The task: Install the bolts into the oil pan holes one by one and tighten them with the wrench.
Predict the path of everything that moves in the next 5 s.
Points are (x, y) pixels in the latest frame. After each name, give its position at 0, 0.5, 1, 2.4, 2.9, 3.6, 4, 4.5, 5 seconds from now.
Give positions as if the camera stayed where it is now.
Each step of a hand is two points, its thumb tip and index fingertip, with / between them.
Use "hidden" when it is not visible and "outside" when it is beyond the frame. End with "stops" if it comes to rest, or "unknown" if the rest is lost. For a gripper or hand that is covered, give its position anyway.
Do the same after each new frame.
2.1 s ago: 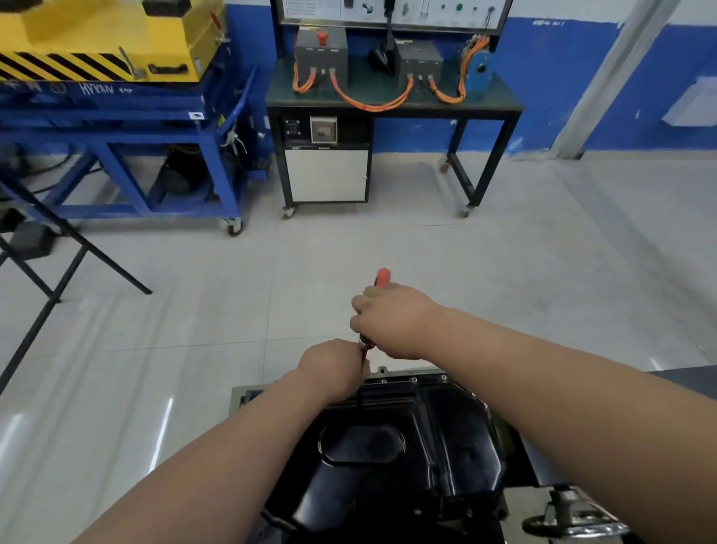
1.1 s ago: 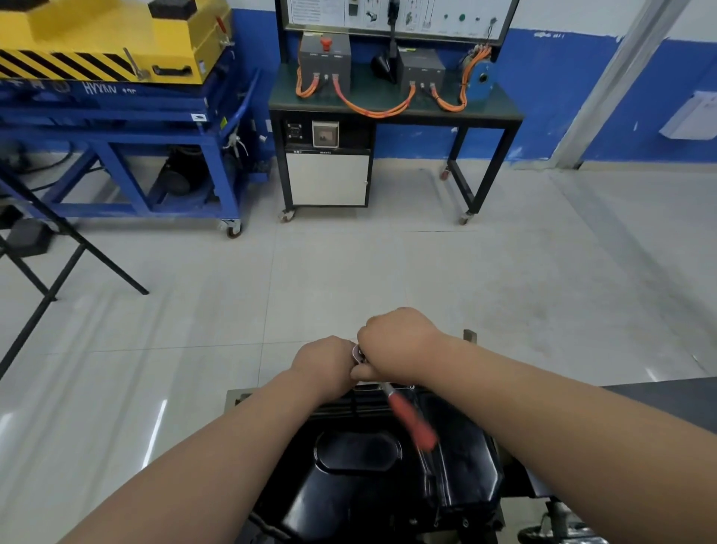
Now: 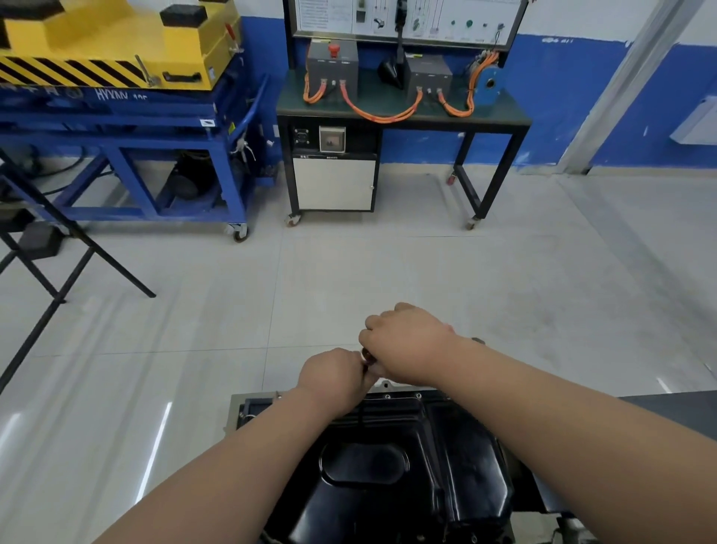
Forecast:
ratchet wrench with red handle: (370, 356) (398, 402) (386, 417) (368, 357) (366, 359) (387, 408) (411, 392) (398, 410) (371, 363)
left hand: (368, 362)/(353, 378) (356, 364)/(347, 382) (353, 371)/(350, 387) (361, 364)/(352, 371) (363, 362)/(351, 374) (357, 368)/(348, 386) (353, 367)/(347, 384) (357, 368)/(352, 382) (368, 367)/(355, 380)
right hand: (368, 357)/(374, 349) (357, 358)/(382, 356) (354, 371)/(385, 372) (362, 358)/(361, 342) (366, 356)/(352, 337) (350, 362)/(384, 358) (353, 366)/(375, 355) (359, 368)/(383, 360) (368, 360)/(374, 352)

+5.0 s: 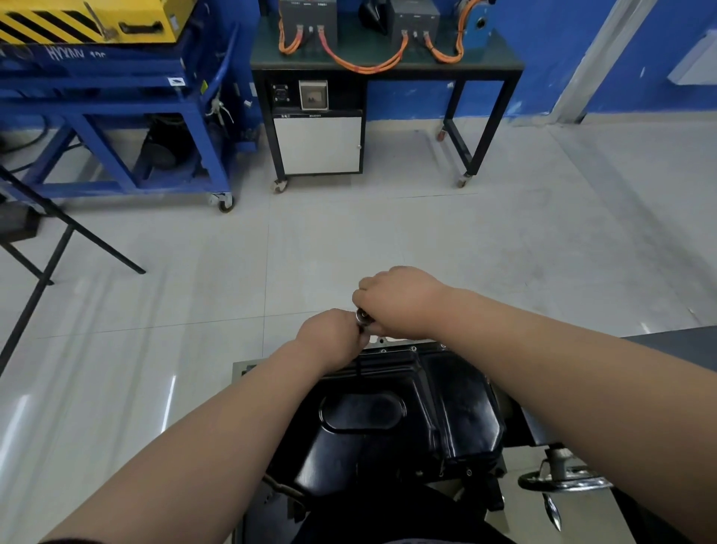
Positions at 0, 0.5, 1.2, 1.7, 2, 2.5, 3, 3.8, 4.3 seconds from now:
ratchet wrench with red handle: (365, 319) (381, 280) (408, 347) (381, 300) (389, 362) (370, 313) (381, 287) (366, 319) (384, 291)
right hand: (362, 315)/(368, 307) (373, 303)/(360, 296) (357, 322)/(375, 315) (365, 313)/(361, 303) (355, 321)/(384, 319) (370, 308)/(362, 298) (364, 311)/(359, 303) (362, 315)/(365, 308) (372, 314)/(362, 305)

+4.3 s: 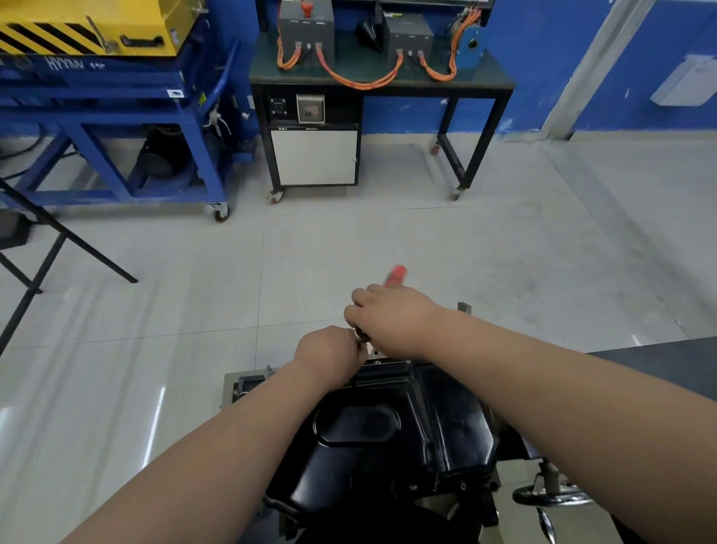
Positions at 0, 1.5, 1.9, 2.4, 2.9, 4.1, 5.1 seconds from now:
ratchet wrench with red handle: (379, 303) (388, 379) (352, 335) (348, 336) (359, 330) (350, 288) (330, 313)
handful of small bolts: hidden hidden hidden hidden (310, 346) (291, 357) (288, 364)
small steel bolt: hidden hidden hidden hidden hidden (292, 327) (315, 356)
left hand: (358, 335)/(345, 349) (358, 340)/(346, 352) (347, 339)/(337, 350) (338, 346)/(334, 356) (313, 342)/(317, 324) (296, 321)/(298, 325) (315, 357)/(303, 358)
right hand: (367, 325)/(357, 317) (354, 340)/(383, 336) (349, 338)/(365, 327) (349, 333)/(358, 335) (355, 320)/(353, 318) (358, 272)/(354, 282) (331, 293)/(329, 298)

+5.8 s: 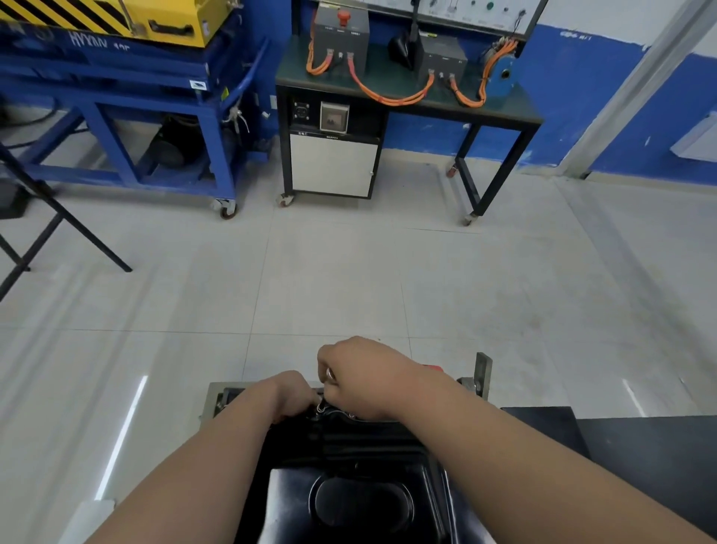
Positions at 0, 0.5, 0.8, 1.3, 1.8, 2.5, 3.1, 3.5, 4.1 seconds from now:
ratchet wrench with red handle: (364, 375) (376, 383) (320, 405) (356, 348) (327, 368) (336, 363) (353, 438) (355, 443) (353, 348)
left hand: (312, 402)/(305, 412) (325, 401)/(311, 410) (315, 389)/(323, 391) (329, 380)/(312, 385) (329, 377)/(309, 388) (332, 376)/(313, 384) (319, 386)/(308, 397) (324, 386)/(314, 388) (329, 390)/(306, 395)
right hand: (324, 377)/(323, 376) (314, 373)/(308, 358) (310, 377)/(316, 355) (329, 362)/(328, 359) (324, 365)/(333, 363) (322, 364)/(332, 355) (323, 376)/(352, 379) (325, 387)/(352, 389) (332, 370)/(334, 353)

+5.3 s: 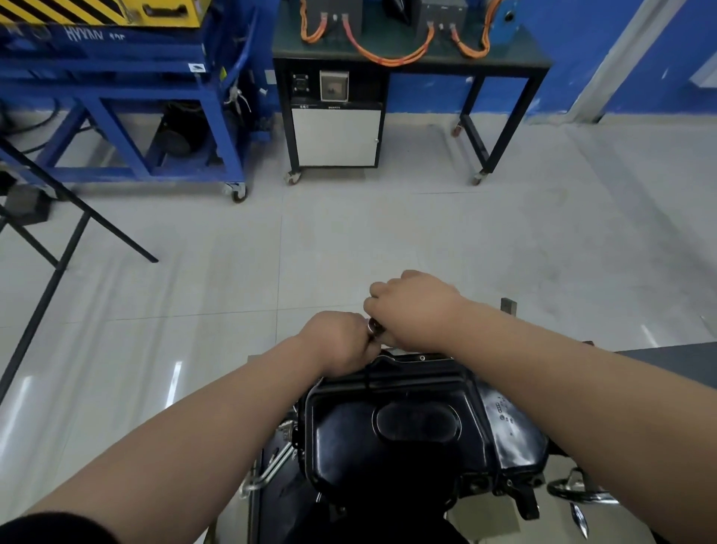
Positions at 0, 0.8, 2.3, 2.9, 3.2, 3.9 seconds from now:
ratchet wrench with red handle: (375, 328) (376, 330) (374, 378) (389, 326) (380, 343) (391, 384)
left hand: (376, 332)/(356, 343) (376, 334)/(359, 345) (362, 337)/(355, 348) (373, 339)/(358, 348) (377, 346)/(359, 352) (364, 340)/(357, 349)
right hand: (373, 324)/(378, 312) (377, 326)/(381, 317) (360, 325)/(386, 333) (374, 331)/(376, 323) (375, 339)/(375, 329) (367, 335)/(386, 339)

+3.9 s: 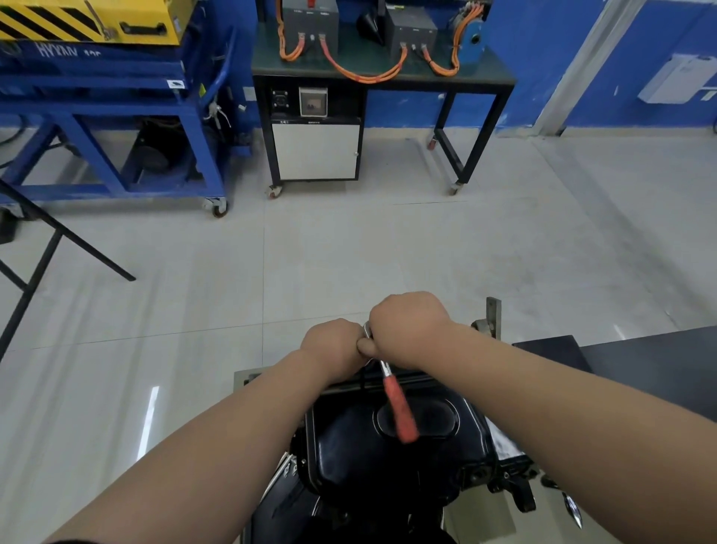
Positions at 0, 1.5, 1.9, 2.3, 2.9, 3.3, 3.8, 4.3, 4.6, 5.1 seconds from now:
ratchet wrench with red handle: (390, 381) (391, 300) (386, 298) (382, 295) (372, 382) (411, 364) (367, 388) (390, 378) (370, 334) (371, 341)
left hand: (361, 341)/(354, 350) (372, 332)/(357, 341) (372, 336)/(357, 349) (371, 336)/(353, 347) (366, 337)/(354, 345) (370, 338)/(349, 347) (362, 346)/(354, 349) (361, 341)/(346, 349) (365, 340)/(351, 349) (338, 346)/(345, 354)
right hand: (364, 334)/(383, 337) (380, 320)/(373, 312) (376, 323)/(369, 317) (375, 319)/(367, 312) (360, 330)/(388, 333) (360, 328)/(382, 327) (356, 338)/(388, 340) (357, 334)/(379, 334) (363, 337)/(372, 320) (365, 342)/(375, 341)

